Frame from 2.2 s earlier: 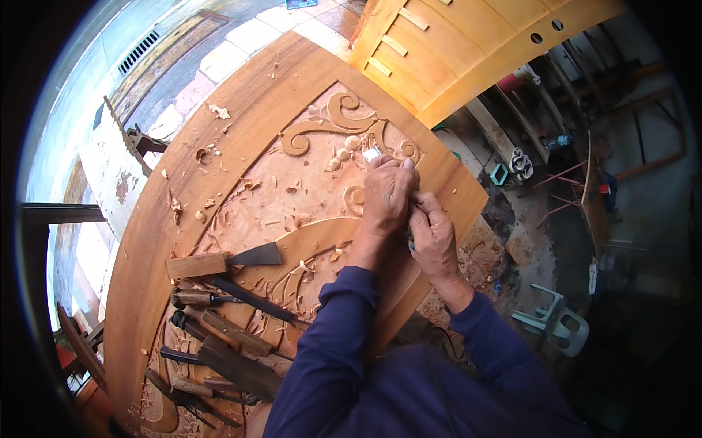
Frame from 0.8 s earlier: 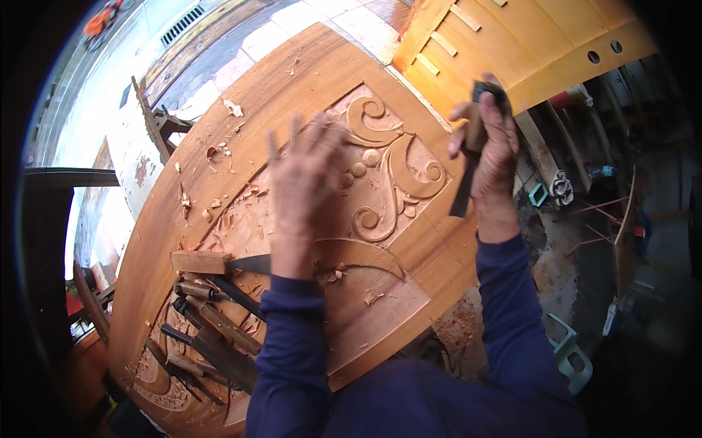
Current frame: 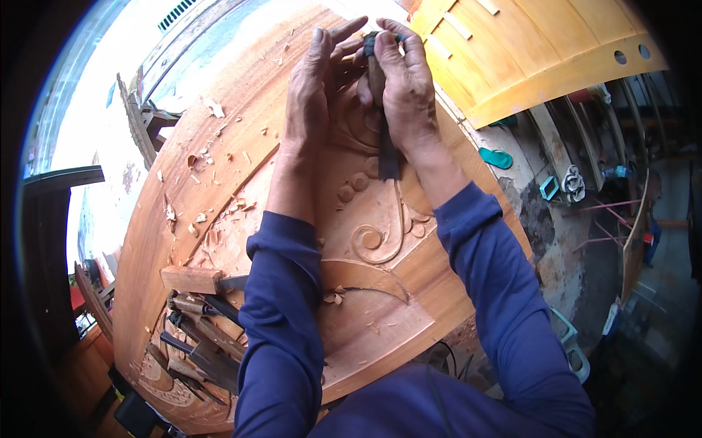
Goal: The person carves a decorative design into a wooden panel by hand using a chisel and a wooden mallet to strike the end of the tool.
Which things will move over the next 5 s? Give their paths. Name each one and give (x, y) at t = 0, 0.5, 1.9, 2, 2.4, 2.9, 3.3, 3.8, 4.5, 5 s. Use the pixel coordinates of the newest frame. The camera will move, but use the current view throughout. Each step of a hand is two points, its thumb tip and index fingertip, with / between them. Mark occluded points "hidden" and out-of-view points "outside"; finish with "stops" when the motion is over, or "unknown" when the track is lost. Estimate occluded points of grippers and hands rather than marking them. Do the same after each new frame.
wide chisel with wooden handle and wrapped end: (382, 107) (378, 130) (373, 120) (376, 126) (385, 137) (391, 163) (393, 174) (396, 174) (400, 180) (418, 185)
left hand: (310, 30)/(363, 22) (354, 49)/(363, 44) (338, 47)/(353, 37) (344, 49)/(356, 43) (374, 57)/(379, 66) (391, 68)/(395, 81) (412, 89)/(404, 103) (414, 91)/(415, 104) (428, 92)/(426, 108) (450, 112)/(458, 113)
right hand: (379, 37)/(375, 24) (368, 56)/(361, 46) (371, 48)/(349, 42) (372, 52)/(353, 43) (387, 68)/(367, 57) (408, 86)/(382, 74) (414, 102)/(387, 95) (428, 106)/(395, 99) (439, 113)/(406, 117) (464, 125)/(435, 110)

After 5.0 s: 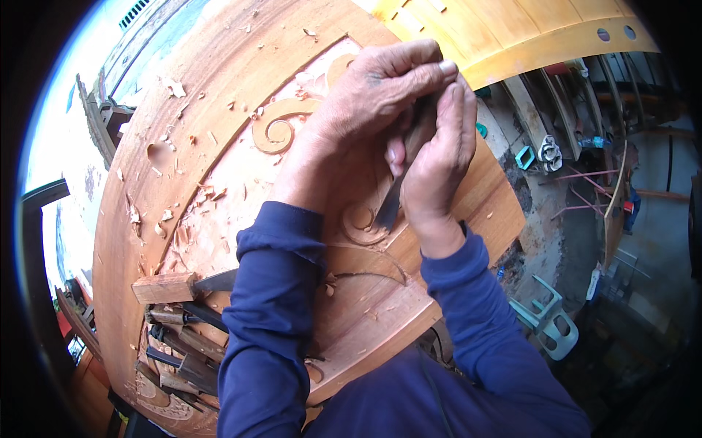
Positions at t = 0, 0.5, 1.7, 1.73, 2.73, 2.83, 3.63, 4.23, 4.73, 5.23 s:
wide chisel with wooden handle and wrapped end: (412, 153) (423, 114) (426, 294) (426, 297) (398, 290) (400, 282) (407, 276) (412, 255) (411, 252) (412, 218)
left hand: (447, 72)/(453, 76) outside (478, 226)/(464, 209) (484, 270)/(469, 257) (439, 287)/(414, 283) (443, 273)/(420, 273) (442, 250)/(430, 259) (455, 235)/(436, 245) (449, 227)/(438, 232) (454, 185)/(439, 202)
right hand: (465, 86)/(430, 71) (468, 42)/(441, 31) (421, 315)/(425, 277) (419, 316)/(424, 280) (401, 307)/(392, 309) (408, 299)/(395, 296) (424, 294)/(403, 286) (432, 280)/(416, 259) (433, 265)/(412, 254) (433, 247)/(418, 227)

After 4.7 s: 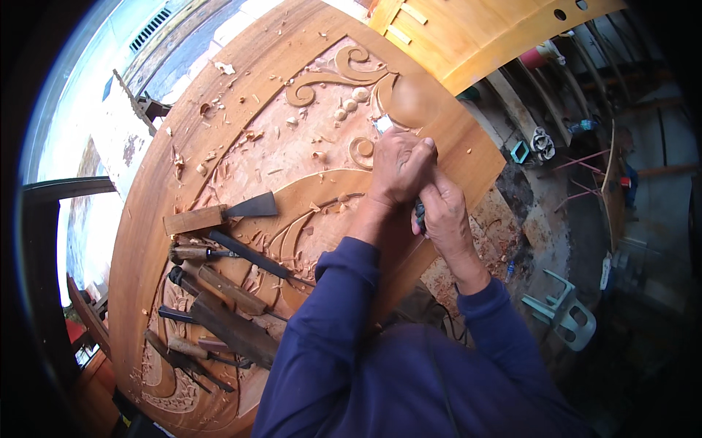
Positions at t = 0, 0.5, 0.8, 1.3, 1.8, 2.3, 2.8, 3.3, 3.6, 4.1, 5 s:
wide chisel with wooden handle and wrapped end: (406, 175) (402, 144) (427, 193) (474, 93) (353, 64) (356, 68) (358, 65) (367, 77) (361, 70) (363, 72) (369, 80)
left hand: (430, 147)/(426, 164) (427, 116)/(421, 137) (466, 191)/(448, 193) (408, 134)/(403, 113) (296, 9)/(320, 2) (333, 17)/(339, 13) (336, 14)/(341, 20) (355, 25)/(358, 34) (345, 16)/(345, 29) (346, 16)/(349, 28) (359, 30)/(363, 38)
right hand: (424, 181)/(407, 178) (419, 160)/(407, 151) (450, 213)/(435, 202) (523, 62)/(481, 44) (347, 16)/(333, 14) (355, 18)/(334, 16) (359, 19)/(336, 18) (361, 42)/(357, 23) (361, 23)/(339, 25) (364, 21)/(337, 28) (376, 33)/(353, 37)

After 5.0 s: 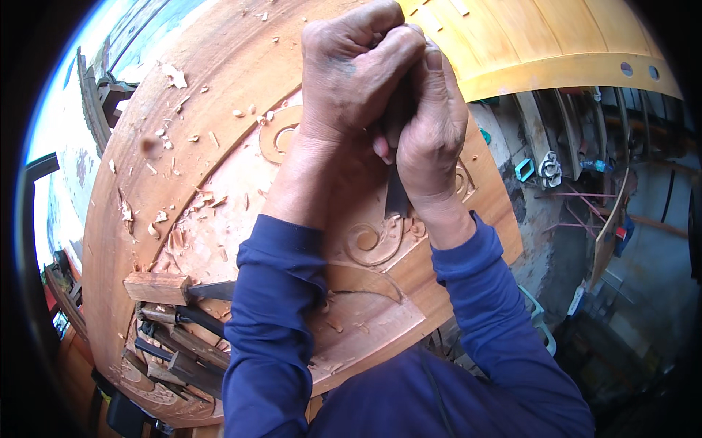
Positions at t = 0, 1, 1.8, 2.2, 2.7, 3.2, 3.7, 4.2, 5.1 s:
wide chisel with wooden handle and wrapped end: (397, 134) (412, 148) (519, 242) (469, 287) (482, 322) (459, 332) (287, 381) (209, 365) (435, 393)
dark wooden block mallet: (199, 377) (199, 377) (199, 377) (199, 377) (199, 377) (199, 377) (199, 377) (230, 371) (466, 381)
left hand: (402, 35)/(405, 52) (444, 53)/(421, 72) outside (349, 10)/(361, 4) (376, 201)/(369, 153) (467, 337)/(491, 321) (281, 376)/(275, 381) (220, 361)/(201, 366) (453, 376)/(493, 366)
right hand: (434, 56)/(388, 47) (471, 77)/(420, 57) (571, 255)/(584, 224) (472, 316)/(484, 287) (480, 337)/(483, 313) (489, 324)/(475, 321) (515, 281)/(492, 261) (488, 291)/(475, 265) (528, 356)/(462, 333)

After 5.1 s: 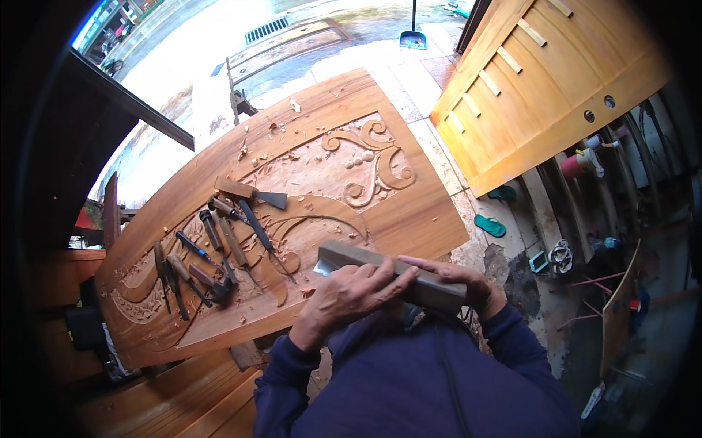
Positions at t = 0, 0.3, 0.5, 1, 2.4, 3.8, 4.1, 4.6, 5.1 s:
wide chisel with wooden handle and wrapped end: (367, 287) (418, 258) (432, 238) (369, 171) (371, 149) (380, 148) (374, 143) (383, 137) (383, 135)
dark wooden block mallet: (393, 278) (437, 246) (479, 212) (504, 170) (479, 106) (364, 105) (371, 88) (390, 68) (392, 68)
left hand: (387, 288)/(413, 263) (433, 259)/(467, 243) (441, 233)/(455, 206) (361, 150)/(352, 144) (340, 137)/(364, 137) (384, 122)/(381, 128) (363, 118)/(360, 124) (383, 114)/(378, 115) (381, 110)/(379, 115)
right hand: (445, 263)/(402, 262) (482, 270)/(443, 244) (504, 247)/(472, 223) (508, 212)/(496, 181) (479, 148)/(475, 123) (393, 93)/(361, 85) (409, 87)/(381, 73) (421, 76)/(401, 48) (423, 76)/(402, 47)

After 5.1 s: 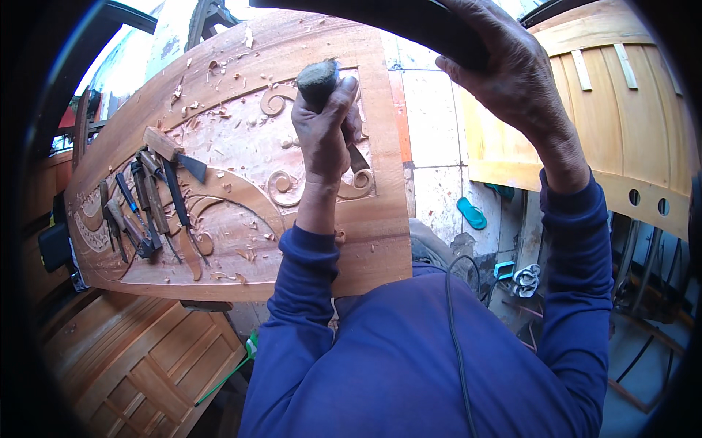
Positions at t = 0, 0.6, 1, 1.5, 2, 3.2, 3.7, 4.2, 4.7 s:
wide chisel with wooden handle and wrapped end: (338, 124) (351, 120) (364, 116) (377, 120) (398, 136) (330, 248) (346, 191) (314, 143) (325, 133)
dark wooden block mallet: (378, 15) (440, 12) (422, 14) (430, 39) (495, 67) (508, 158) (499, 163) (507, 165) (510, 157)
left hand: (348, 80)/(345, 86) (365, 83)/(360, 89) (390, 88)/(380, 91) (419, 94)/(410, 94) (447, 134)/(448, 121) (355, 248)/(372, 198) (386, 174)/(378, 140) (272, 115)/(312, 113) (309, 101)/(328, 117)
right hand: (444, 49)/outside (427, 56)/outside (440, 75)/(420, 17) (467, 84)/(462, 29) (482, 132)/(500, 78) (475, 202)/(514, 170) (467, 201)/(504, 166) (473, 200)/(507, 170) (473, 194)/(510, 162)

